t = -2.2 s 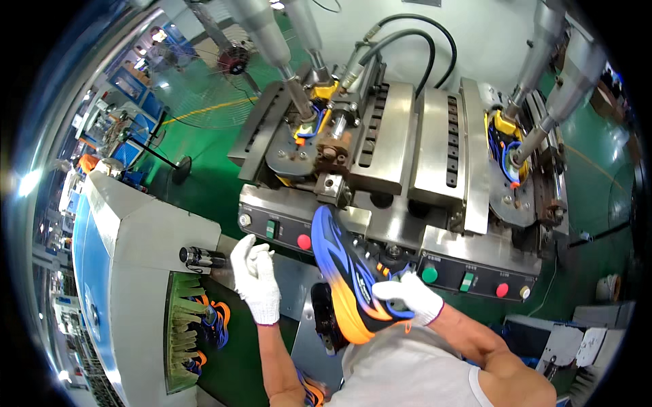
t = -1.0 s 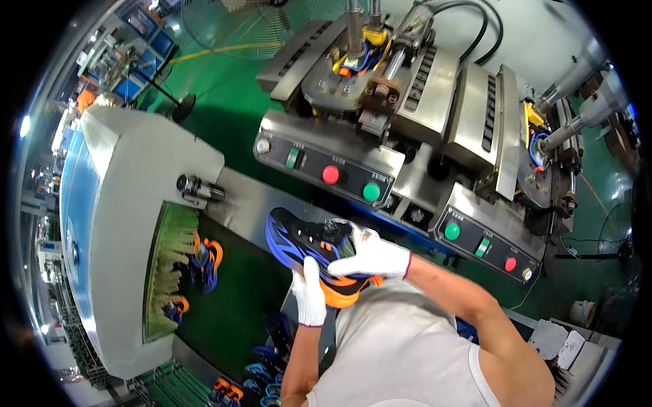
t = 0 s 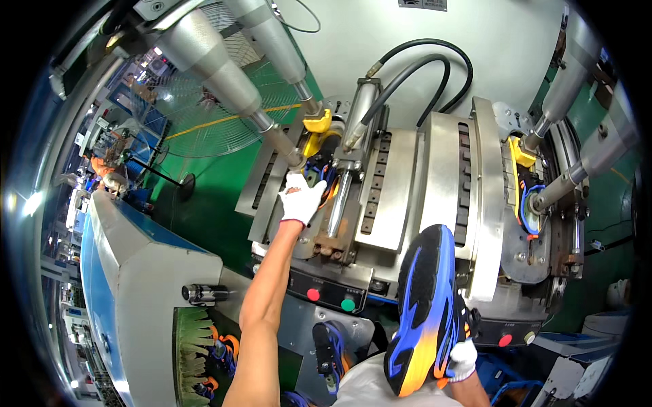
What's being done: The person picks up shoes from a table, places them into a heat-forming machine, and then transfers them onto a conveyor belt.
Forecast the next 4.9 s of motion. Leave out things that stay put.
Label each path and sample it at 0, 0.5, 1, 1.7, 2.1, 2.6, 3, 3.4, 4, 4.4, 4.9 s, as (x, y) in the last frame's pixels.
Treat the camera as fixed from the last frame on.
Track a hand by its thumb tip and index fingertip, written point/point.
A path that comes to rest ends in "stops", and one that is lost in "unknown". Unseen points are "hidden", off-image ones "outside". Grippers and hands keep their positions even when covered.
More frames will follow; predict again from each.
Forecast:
black, blue and orange sneaker: (428, 310) (415, 290) (320, 175) (333, 166) (335, 172) (304, 175) stops
black, blue and orange sneaker: (321, 168) (293, 182) (269, 351) (305, 370) (305, 372) (302, 371) (309, 369) (314, 358) (320, 365) (319, 367) (312, 357)
black, blue and orange sneaker: (329, 354) (329, 354) (329, 354) (329, 354) (329, 354) (329, 354) (329, 354) (329, 354) (329, 354) (329, 354) (329, 340)
left hand: (321, 184)/(298, 168) (293, 188)/(268, 173) (282, 365)/(261, 358) (322, 383)/(301, 381) (322, 384)/(304, 382) (323, 377)/(301, 374) (327, 373)/(303, 368) (331, 361)/(310, 356) (313, 361)/(312, 353) (315, 361)/(311, 352) (342, 366)/(322, 359)
right hand: (447, 354)/(438, 311) (425, 327)/(425, 298) (312, 166)/(317, 160) (325, 171)/(333, 168) (317, 160)/(327, 155) (322, 318)/(318, 291) (356, 351)/(362, 323) (430, 380)/(442, 365) (427, 369)/(434, 351) (387, 373)/(393, 351) (345, 350)/(356, 343)

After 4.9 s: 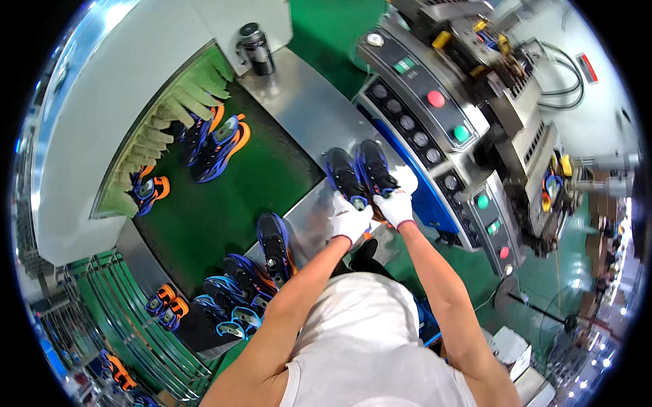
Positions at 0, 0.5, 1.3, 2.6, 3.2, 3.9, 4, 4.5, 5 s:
black, blue and orange sneaker: (551, 189) (551, 189) hidden (550, 196) (555, 196) (317, 226) (326, 200) (336, 197) (334, 204)
black, blue and orange sneaker: (150, 192) (150, 192) (179, 204) (522, 278) (540, 269) (544, 193) (541, 191) (559, 195) (559, 195)
left hand: (374, 208)/(345, 192) (239, 175)/(223, 171) (154, 200)/(156, 201) (549, 195)/(547, 172) (551, 191)/(543, 174) (319, 219)/(290, 209) (330, 200)/(297, 190) (341, 210)/(327, 186) (326, 180)/(324, 183)
right hand: (376, 196)/(386, 196) (416, 234)/(432, 212) (430, 266)/(439, 253) (506, 298)/(511, 285) (527, 282)/(532, 277) (537, 181)/(538, 181) (540, 182)/(540, 183) (460, 216)/(483, 189) (416, 247)/(435, 226)

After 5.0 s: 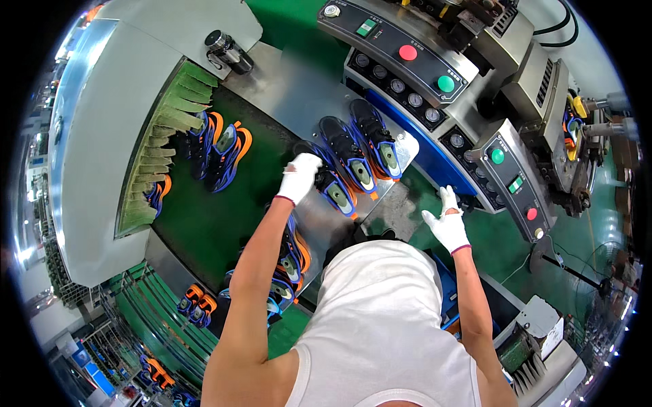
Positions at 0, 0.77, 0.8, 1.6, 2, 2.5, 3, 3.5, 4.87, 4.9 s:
black, blue and orange sneaker: outside outside outside outside outside outside outside (287, 178) (300, 196) (301, 196)
black, blue and orange sneaker: (228, 157) (229, 160) (230, 159) (316, 154) (470, 107) (534, 139) (506, 69) (448, 2) outside outside
left hand: (316, 161)/(317, 165) (227, 144)/(215, 155) (224, 146)/(215, 155) (286, 117)/(294, 122) (483, 36)/(479, 19) (443, 6)/outside outside (284, 197)/(255, 195) (318, 214)/(294, 209) (315, 214)/(294, 210)
right hand: (425, 214)/(444, 188) (455, 281)/(468, 275) (455, 283)/(468, 277) (372, 169)/(372, 129) (467, 133)/(469, 140) (545, 177)/(532, 144) (508, 95)/(501, 84) outside (381, 159)/(390, 123) (378, 168)/(388, 132)

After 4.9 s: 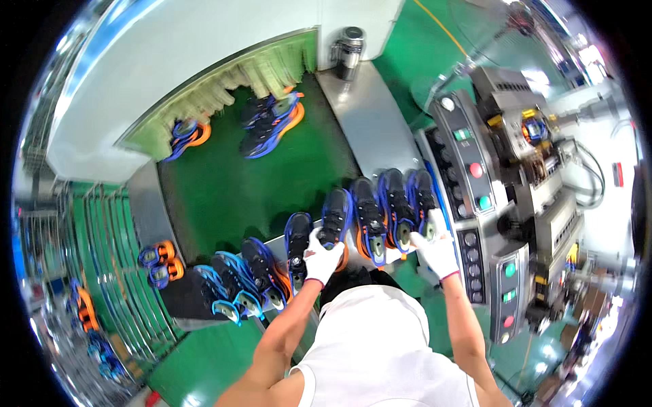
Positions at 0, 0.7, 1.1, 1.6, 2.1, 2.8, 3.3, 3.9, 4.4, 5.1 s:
black, blue and orange sneaker: (336, 222) (395, 227) (404, 234) (406, 231) (356, 118) (355, 125) stops
black, blue and orange sneaker: (566, 270) (566, 270) (566, 270) (566, 270) (566, 270) (566, 270) (566, 270) (566, 270) (552, 265) (549, 273)
black, blue and orange sneaker: (187, 137) (187, 137) (187, 137) (187, 137) (187, 137) (191, 136) (219, 171) (476, 261) (495, 338) (543, 305)
left hand: (340, 244)/(319, 229) (381, 253)/(367, 226) (389, 258)/(383, 229) (391, 259)/(383, 230) (359, 136)/(348, 119) (177, 140)/(168, 138) (181, 164)/(197, 170) (502, 262)/(510, 253) (548, 267)/(546, 244) (534, 266)/(533, 254)
right hand: (416, 235)/(436, 211) (428, 276)/(439, 259) (425, 281)/(434, 267) (399, 259)/(405, 246) (421, 280)/(432, 270) (439, 324)/(447, 322) (426, 288)/(435, 277) (459, 268)/(467, 251) (480, 356)/(484, 347) (536, 314)/(537, 312)

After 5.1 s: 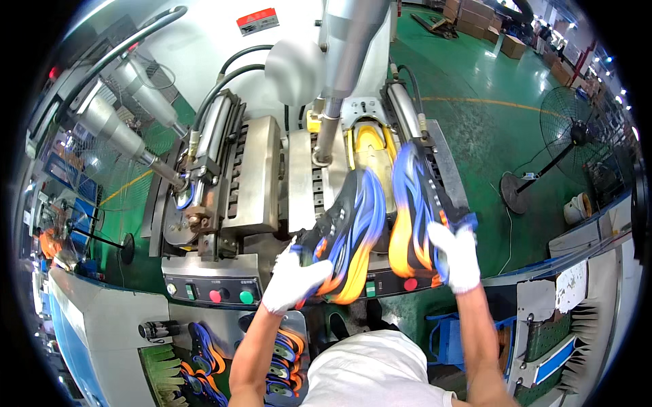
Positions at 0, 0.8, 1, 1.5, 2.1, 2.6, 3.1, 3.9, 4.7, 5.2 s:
black, blue and orange sneaker: (206, 349) (206, 349) (206, 349) (206, 349) (212, 351) (329, 381) (550, 351) (576, 334) stops
black, blue and orange sneaker: (344, 239) (263, 366) (260, 366) (266, 375) (269, 372) (375, 393) (547, 401) (565, 380) hidden hidden
black, blue and orange sneaker: (423, 216) (374, 161) stops
black, blue and orange sneaker: (204, 387) (204, 387) (204, 387) (204, 387) (204, 387) (204, 387) (204, 387) (204, 387) (217, 391) (226, 403)
left hand: (328, 266)/(321, 251) (285, 385)/(265, 380) (287, 379)/(267, 375) (225, 370)/(211, 366) (212, 353)/(199, 352) (320, 387)/(311, 374) (532, 350)/(538, 327) (441, 348)/(442, 334) (209, 385)/(211, 393) outside/(212, 403)
right hand: (433, 231)/(435, 220) (365, 165)/(378, 142) (330, 267)/(332, 233) (281, 384)/(287, 355) (282, 381)/(291, 359) (380, 398)/(390, 380) (532, 404)/(539, 405) (526, 340)/(537, 330) (399, 335)/(405, 318) (288, 368)/(282, 347)

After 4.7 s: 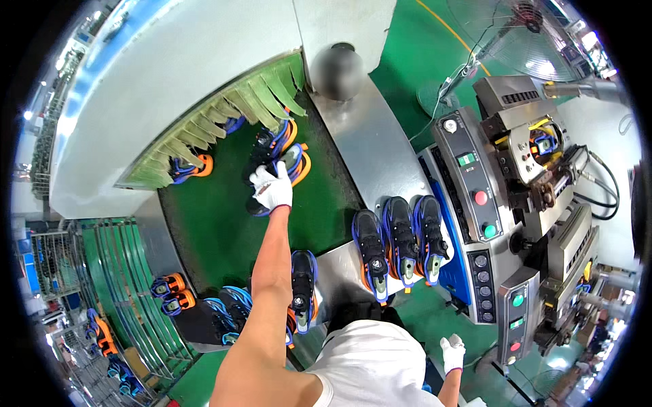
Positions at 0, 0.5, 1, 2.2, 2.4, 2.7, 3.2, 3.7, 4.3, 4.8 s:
black, blue and orange sneaker: (430, 236) (430, 236) (430, 236) (430, 236) (430, 236) (430, 236) (430, 236) (430, 236) (407, 268) (451, 380)
black, blue and orange sneaker: (543, 141) (543, 141) (543, 141) (485, 147) (375, 200) (318, 275) (336, 264) (332, 263) (344, 258) (457, 348)
black, blue and orange sneaker: (279, 180) (307, 221) (488, 264) (558, 176) (542, 143) (519, 135) (542, 141) (542, 141) hidden hidden
left hand: (281, 166)/(263, 170) (264, 184)/(279, 195) (531, 247)/(535, 231) (480, 167)/(468, 137) (374, 221)/(346, 196) (332, 284)/(303, 276) (357, 281)/(331, 276) (334, 282)/(331, 280) (340, 281)/(324, 261) (435, 361)/(446, 346)
right hand: (443, 341)/(453, 336) (442, 293)/(452, 272) (474, 271)/(475, 254) (561, 188)/(560, 181) (546, 136)/(548, 137) (524, 132)/(525, 136) (524, 164)/(539, 147) (398, 267)/(411, 228) (408, 287)/(416, 269) (445, 399)/(449, 392)

